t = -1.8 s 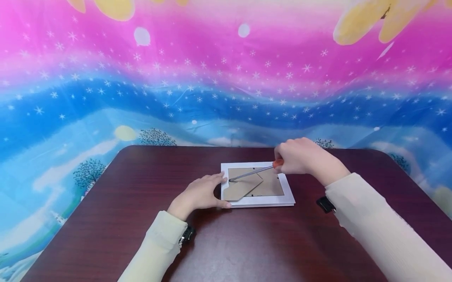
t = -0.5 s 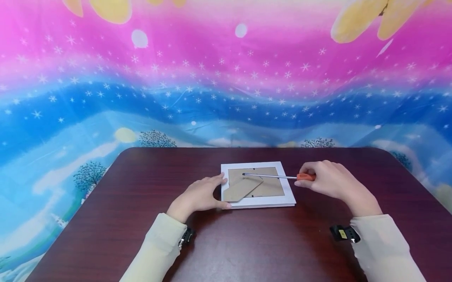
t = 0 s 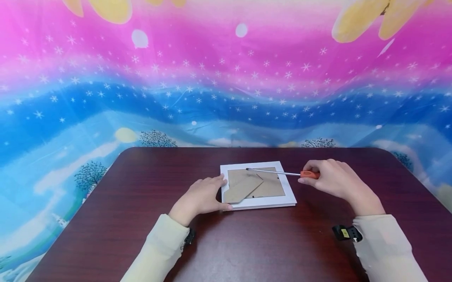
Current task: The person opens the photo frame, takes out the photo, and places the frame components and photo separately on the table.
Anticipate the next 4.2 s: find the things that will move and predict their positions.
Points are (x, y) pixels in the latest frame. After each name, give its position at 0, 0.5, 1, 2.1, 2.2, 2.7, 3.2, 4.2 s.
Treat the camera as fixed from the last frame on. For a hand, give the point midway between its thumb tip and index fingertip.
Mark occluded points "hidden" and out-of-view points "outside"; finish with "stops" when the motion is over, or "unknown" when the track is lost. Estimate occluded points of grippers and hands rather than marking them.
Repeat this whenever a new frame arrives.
orange-handled screwdriver: (294, 174) (296, 171) (310, 164) (328, 161) stops
left hand: (232, 195) (233, 197) (234, 198) (233, 197) (233, 197) (235, 201) (236, 205) (228, 188)
right hand: (304, 179) (306, 176) (319, 169) (338, 165) (338, 165) (338, 165) (336, 165) (335, 166)

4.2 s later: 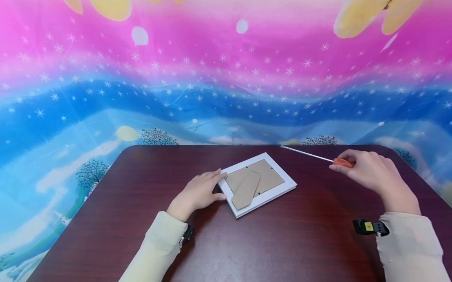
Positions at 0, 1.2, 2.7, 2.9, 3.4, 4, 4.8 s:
left hand: (229, 186) (229, 192) (238, 207) (237, 207) (234, 198) (237, 195) (238, 196)

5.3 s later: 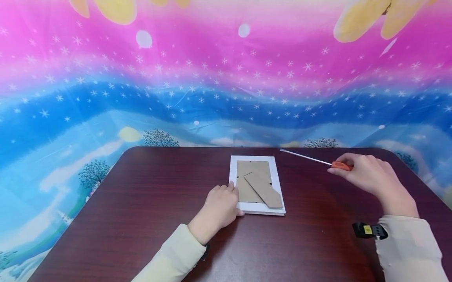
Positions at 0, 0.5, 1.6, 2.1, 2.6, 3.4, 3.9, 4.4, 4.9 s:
orange-handled screwdriver: (326, 163) (326, 163) (304, 170) (293, 177) (288, 180) (286, 180) (285, 176) (280, 167) (269, 161)
right hand: (334, 167) (334, 167) (313, 175) (302, 182) (298, 184) (297, 185) (296, 181) (294, 168) (286, 154)

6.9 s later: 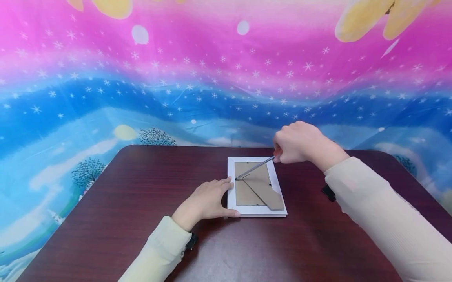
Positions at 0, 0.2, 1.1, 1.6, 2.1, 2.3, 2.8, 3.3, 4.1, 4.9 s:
white photo frame: (255, 184) (255, 185) (254, 185) (254, 184) (250, 191) (251, 190) (253, 187) stops
orange-handled screwdriver: (268, 160) (269, 160) (253, 162) (242, 168) (244, 125) (241, 125) (249, 122) (247, 164) (269, 163) (278, 171)
right hand: (282, 158) (283, 159) (269, 151) (251, 151) (233, 151) (230, 151) (236, 150) (259, 149) (286, 160) (291, 175)

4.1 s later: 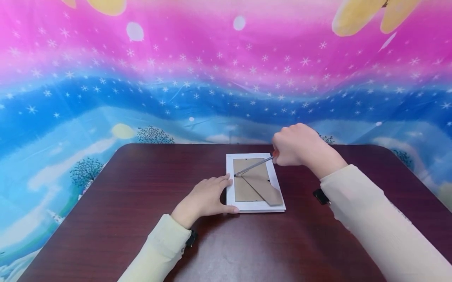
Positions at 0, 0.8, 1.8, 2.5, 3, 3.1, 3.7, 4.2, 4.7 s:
orange-handled screwdriver: (267, 160) (277, 168) (292, 171) (302, 166) stops
left hand: (238, 196) (238, 196) (238, 195) (238, 196) (240, 198) (241, 199) (239, 196) (234, 178) (233, 174)
right hand: (285, 156) (289, 171) (301, 175) (310, 171) stops

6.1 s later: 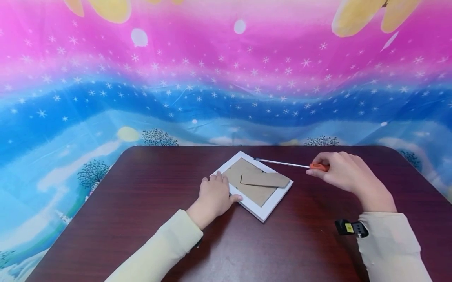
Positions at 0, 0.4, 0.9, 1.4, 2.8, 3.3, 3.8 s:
left hand: (234, 187) (236, 190) (234, 185) (232, 180) (232, 191) (237, 196) (241, 197)

